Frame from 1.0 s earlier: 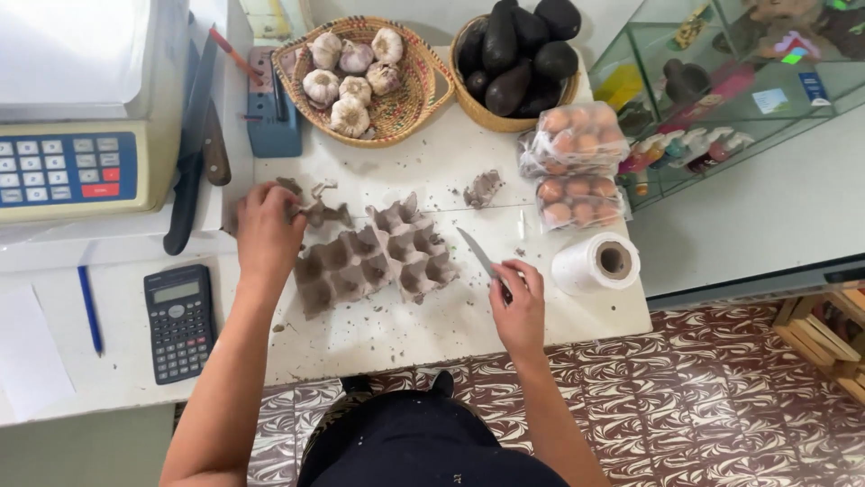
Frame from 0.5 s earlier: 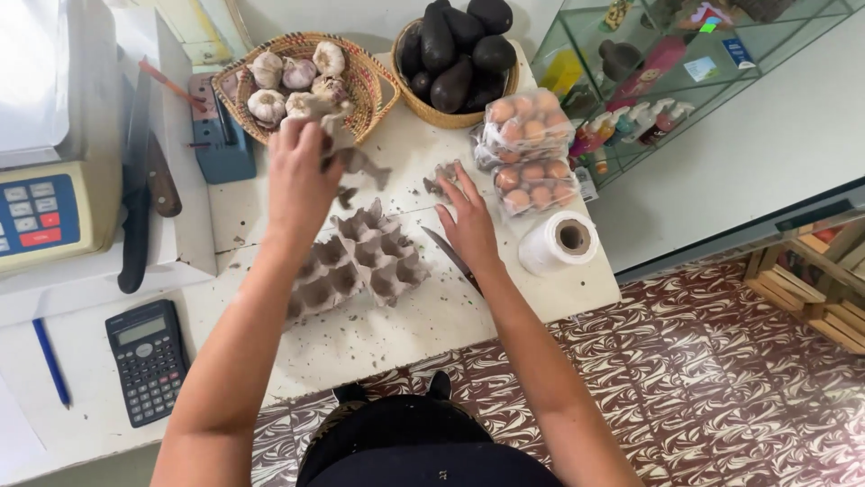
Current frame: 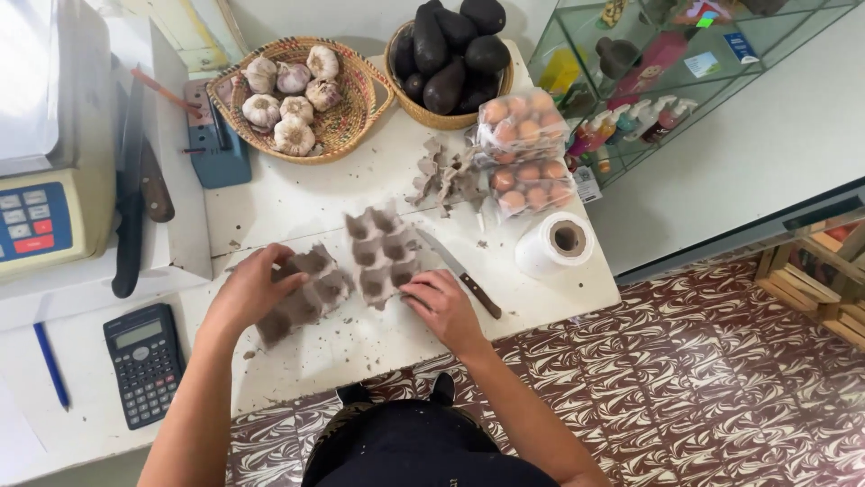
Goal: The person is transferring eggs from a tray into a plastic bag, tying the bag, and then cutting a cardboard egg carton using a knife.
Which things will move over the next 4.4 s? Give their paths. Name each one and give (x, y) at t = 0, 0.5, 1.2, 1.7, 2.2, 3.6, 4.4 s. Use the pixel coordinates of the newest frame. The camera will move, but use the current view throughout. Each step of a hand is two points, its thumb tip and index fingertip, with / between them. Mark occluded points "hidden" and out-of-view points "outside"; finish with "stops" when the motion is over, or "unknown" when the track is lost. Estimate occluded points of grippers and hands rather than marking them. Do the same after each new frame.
six-cup cardboard egg carton section: (381, 254) (372, 266) (381, 267) (374, 264) (372, 279) hidden (368, 268)
left hand: (303, 280)/(291, 258) (276, 288)/(269, 286) (251, 311)/(244, 301) (383, 217)/(386, 200) (386, 228)/(392, 227) (409, 387)/(407, 386) (386, 426)/(374, 393)
right hand: (404, 299)/(401, 290) (392, 312)/(387, 301) (454, 325)/(453, 314) (419, 353)/(421, 316) (389, 313)/(391, 292) (447, 359)/(454, 347) (446, 428)/(439, 401)

